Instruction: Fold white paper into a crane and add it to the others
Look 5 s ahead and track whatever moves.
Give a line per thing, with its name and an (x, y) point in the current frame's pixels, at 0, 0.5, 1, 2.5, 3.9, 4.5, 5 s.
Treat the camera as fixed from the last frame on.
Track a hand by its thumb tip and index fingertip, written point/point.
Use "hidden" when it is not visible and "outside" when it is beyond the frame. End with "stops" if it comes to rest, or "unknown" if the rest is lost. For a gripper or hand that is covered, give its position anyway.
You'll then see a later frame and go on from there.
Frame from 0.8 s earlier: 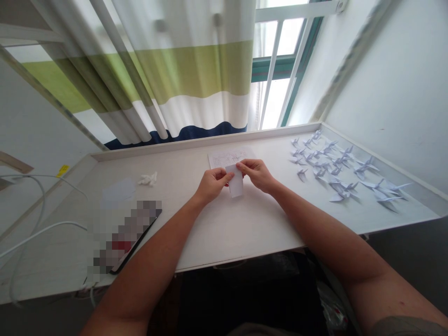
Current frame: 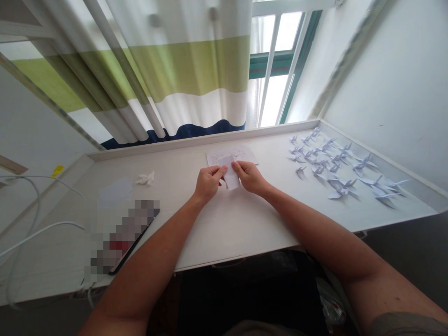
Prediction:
left hand: (229, 166)/(226, 179) (226, 162)/(222, 178) (223, 159)/(220, 178) (228, 167)/(222, 182) (228, 167)/(219, 179) (227, 170)/(223, 167) (221, 170)/(226, 172)
right hand: (230, 161)/(239, 175) (227, 165)/(234, 182) (226, 167)/(233, 182) (230, 167)/(238, 182) (233, 169)/(236, 175) (231, 169)/(232, 172) (237, 162)/(237, 170)

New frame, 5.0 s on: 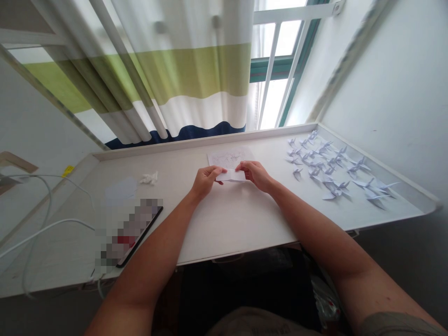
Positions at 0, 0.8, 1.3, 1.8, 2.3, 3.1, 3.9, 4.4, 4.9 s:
left hand: (222, 171)/(226, 173) (233, 176)/(225, 181) (232, 171)/(228, 174) (234, 173)/(231, 171) (234, 171)/(232, 174) (234, 171)/(231, 174) (236, 174)/(234, 178) (233, 170)/(231, 175) (231, 168)/(229, 176)
right hand: (238, 163)/(238, 171) (232, 169)/(234, 174) (234, 165)/(231, 172) (234, 165)/(232, 172) (235, 163)/(233, 169) (235, 163)/(232, 169) (234, 164)/(236, 174) (230, 168)/(235, 175) (230, 170)/(236, 180)

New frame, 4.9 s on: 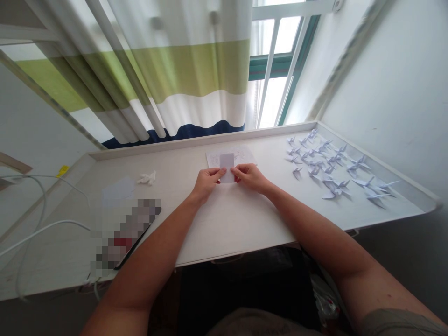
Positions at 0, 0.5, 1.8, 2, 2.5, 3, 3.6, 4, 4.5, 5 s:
left hand: (230, 168)/(228, 175) (228, 165)/(227, 172) (234, 174)/(226, 179) (227, 168)/(217, 176) (227, 167)/(221, 164) (225, 168)/(221, 167) (226, 175)/(220, 164) (230, 171)/(227, 176) (233, 175)/(229, 178) (234, 177)/(228, 178)
right hand: (228, 169)/(235, 180) (227, 172)/(236, 182) (232, 163)/(237, 176) (236, 159)/(239, 169) (230, 166)/(232, 168) (234, 165)/(235, 164) (232, 168)/(237, 168) (230, 171)/(232, 170) (234, 162)/(235, 169) (235, 162)/(234, 167)

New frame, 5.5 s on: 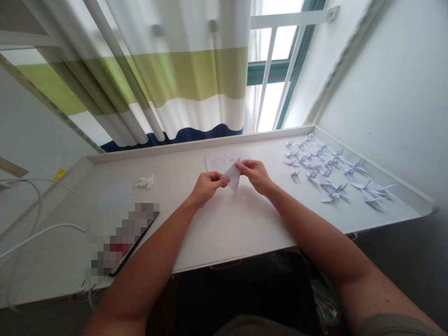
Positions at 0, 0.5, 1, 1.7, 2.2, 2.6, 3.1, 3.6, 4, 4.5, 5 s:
small white origami paper: (233, 175) (233, 177) (232, 176) (230, 172) (230, 172) (229, 171) (228, 173) (230, 171) (230, 171) (228, 166) (227, 171)
left hand: (232, 179)/(227, 182) (232, 180)/(226, 184) (232, 179)/(225, 183) (230, 172)/(225, 174) (234, 173)/(232, 173) (238, 181)/(236, 178) (238, 184)/(234, 178) (239, 184)/(237, 188) (239, 184)/(238, 190) (237, 179)/(236, 188) (225, 169)/(227, 175)
right hand: (235, 163)/(235, 171) (235, 163)/(237, 172) (238, 160)/(233, 167) (241, 156)/(234, 163) (231, 168)/(230, 171) (231, 168)/(230, 169) (230, 171)/(228, 171) (231, 169)/(231, 169) (231, 167)/(231, 168) (233, 164)/(234, 174) (227, 177)/(234, 184)

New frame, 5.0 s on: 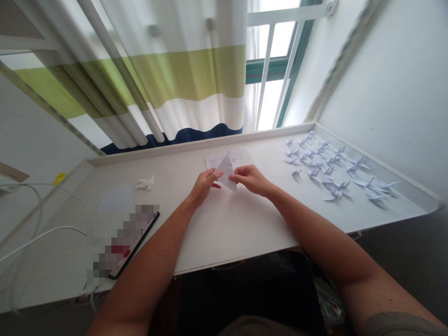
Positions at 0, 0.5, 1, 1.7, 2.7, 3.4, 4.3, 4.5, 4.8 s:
small white origami paper: (227, 171) (226, 176) (226, 172) (222, 166) (229, 182) (229, 178) (227, 173) stops
left hand: (225, 169)/(227, 175) (229, 174)/(227, 172) (228, 177)/(227, 174) (220, 172)/(223, 172) (229, 178)/(227, 179) (219, 172)/(222, 173) (225, 171)/(226, 176) stops
right hand: (227, 177)/(234, 184) (228, 176)/(231, 181) (231, 174)/(231, 174) (235, 168)/(233, 169) (229, 178)/(231, 181) (237, 170)/(242, 177) (237, 166)/(235, 163) (230, 181)/(225, 168) (227, 189)/(224, 172)

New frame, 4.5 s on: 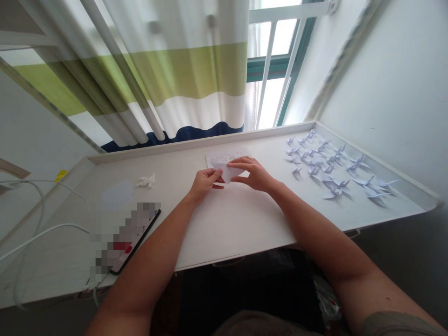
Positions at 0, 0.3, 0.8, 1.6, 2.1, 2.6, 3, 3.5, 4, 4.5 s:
left hand: (225, 168)/(224, 176) (226, 168)/(221, 178) (227, 170)/(226, 174) (218, 179)/(214, 183) (223, 179)/(225, 174) (227, 169)/(220, 170) (225, 177)/(224, 175) (224, 174)/(221, 172) (216, 170)/(219, 172) (229, 176)/(224, 176)
right hand: (230, 179)/(226, 166) (227, 187)/(225, 170) (232, 175)/(226, 169) (236, 169)/(236, 156) (234, 171)/(233, 162) (233, 167)/(241, 166) (234, 170)/(237, 167) (234, 172)/(235, 168) (237, 166)/(237, 169) (232, 180)/(230, 172)

